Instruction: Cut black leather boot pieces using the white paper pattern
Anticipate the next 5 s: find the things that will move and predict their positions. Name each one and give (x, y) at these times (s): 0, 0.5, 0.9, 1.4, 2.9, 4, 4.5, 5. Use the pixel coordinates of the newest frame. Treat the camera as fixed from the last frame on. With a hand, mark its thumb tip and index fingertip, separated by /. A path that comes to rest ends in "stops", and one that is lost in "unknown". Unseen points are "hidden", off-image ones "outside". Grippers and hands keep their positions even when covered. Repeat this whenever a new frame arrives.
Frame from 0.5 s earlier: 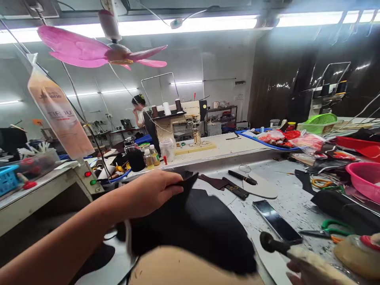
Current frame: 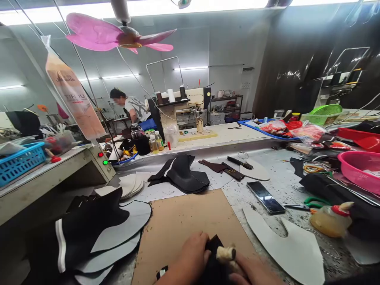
hammer with wrapped wooden handle: (226, 253) (228, 263) (230, 261) (219, 220) (225, 235) (223, 240) (218, 237) (207, 243)
black leather boot upper with white strip: (211, 265) (211, 270) (211, 271) (218, 273) (214, 280) (217, 281) (212, 281) outside
left hand: (208, 254)/(210, 248) (205, 238)/(210, 243) (205, 239)/(205, 241) (207, 242)/(211, 250) (203, 254)/(206, 255) (207, 248)/(210, 252) (198, 259)/(202, 260) (187, 271)/(191, 268)
right hand: (234, 274)/(224, 263) (233, 278)/(227, 271) (233, 277)/(229, 271) (219, 229)/(217, 231) (218, 244)/(213, 239) (227, 247)/(222, 239) (223, 254)/(217, 248) unknown

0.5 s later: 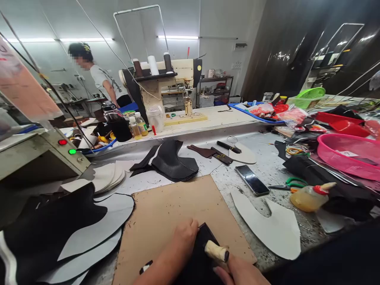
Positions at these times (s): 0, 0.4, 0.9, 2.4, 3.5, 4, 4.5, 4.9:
hammer with wrapped wooden handle: (216, 252) (218, 249) (208, 212) (214, 228) (211, 231) (206, 229) (195, 237) (184, 245)
black leather boot upper with white strip: (199, 261) (199, 263) (205, 264) (202, 275) (205, 274) (200, 276) outside outside
left hand: (193, 229)/(198, 233) (192, 231)/(192, 232) (194, 235)/(198, 240) (190, 250)/(193, 248) (195, 241)/(198, 244) (185, 256)/(190, 254) (173, 273)/(178, 266) (169, 276)/(165, 281)
right hand: (220, 267)/(215, 259) (221, 266)/(216, 259) (207, 223)/(205, 224) (207, 240)/(201, 233) (216, 239)/(210, 229) (211, 247)/(205, 240) unknown

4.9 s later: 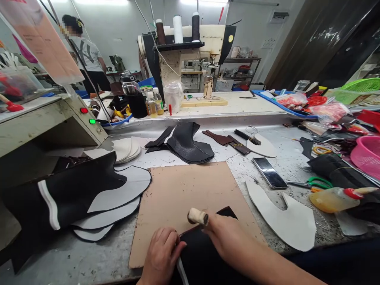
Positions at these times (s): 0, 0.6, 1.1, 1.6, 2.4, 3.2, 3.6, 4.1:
hammer with wrapped wooden handle: (198, 217) (191, 232) (193, 236) (185, 238) (182, 235) (181, 240) (175, 243) (161, 247)
black leather boot upper with white strip: (202, 258) (197, 263) (197, 266) (196, 269) (195, 271) (194, 274) stops
left hand: (182, 239)/(178, 243) (176, 237)/(169, 233) (172, 245)/(178, 242) (172, 250)/(179, 245) (166, 252)/(170, 247) (166, 253)/(170, 254) (168, 256)/(170, 260) (167, 257)/(159, 261)
right hand: (202, 229)/(195, 225) (199, 242)/(192, 237) (202, 243)/(193, 239) (194, 242)/(187, 241) (192, 242)/(187, 246) (193, 242)/(188, 248) (188, 246)/(182, 247) (182, 250)/(174, 251)

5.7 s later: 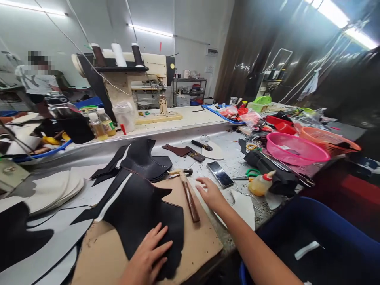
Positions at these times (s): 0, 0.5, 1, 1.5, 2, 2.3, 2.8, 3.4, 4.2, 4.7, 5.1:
black leather boot upper with white strip: (140, 212) (150, 212) stops
white U-shaped pattern piece: (242, 210) (242, 210) (234, 207) (234, 210) (281, 163) (209, 206) (169, 240) (172, 251) (176, 249) (169, 260) (169, 259)
left hand: (165, 256)/(174, 244) (208, 257)/(212, 254) (228, 254)/(228, 253) (235, 247)/(232, 225) (238, 248)/(233, 225) (217, 237)/(213, 207) (153, 268)/(158, 224) (171, 253)/(168, 258) (171, 255)/(170, 267) (143, 238)/(138, 248) (136, 234)/(131, 237)
right hand: (198, 187)/(196, 182) (227, 222)/(225, 216) (229, 220)/(225, 221) (231, 213)/(229, 216) (286, 177)/(287, 180) (216, 234)/(209, 232) (172, 238)/(174, 244) (179, 257)/(178, 244) (183, 258)/(179, 250) stops

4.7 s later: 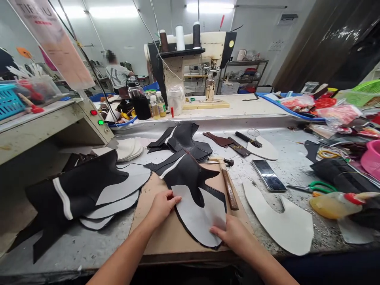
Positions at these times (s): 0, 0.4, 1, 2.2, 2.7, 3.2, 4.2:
black leather boot upper with white strip: (189, 178) (189, 178) (187, 178) (191, 175) (189, 176) (190, 180) (194, 188)
white U-shaped pattern piece: (202, 220) (202, 220) (203, 214) (199, 213) (200, 215) (202, 218) (216, 232)
left hand: (182, 196)/(177, 202) (176, 192)/(172, 193) (204, 239)/(210, 219) (192, 215)/(194, 198) (163, 179)/(163, 169) (177, 186)/(169, 194) (179, 204)/(177, 218)
right hand: (213, 227)/(211, 220) (213, 228)/(209, 220) (220, 196)/(219, 195) (203, 223)/(201, 202) unknown

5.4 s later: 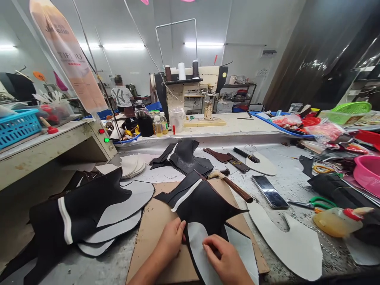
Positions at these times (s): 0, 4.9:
black leather boot upper with white strip: (204, 206) (92, 189)
white U-shaped pattern piece: (223, 257) (132, 202)
left hand: (187, 218)/(183, 232) (198, 206)/(197, 193)
right hand: (207, 247)/(204, 249) (202, 169)/(201, 173)

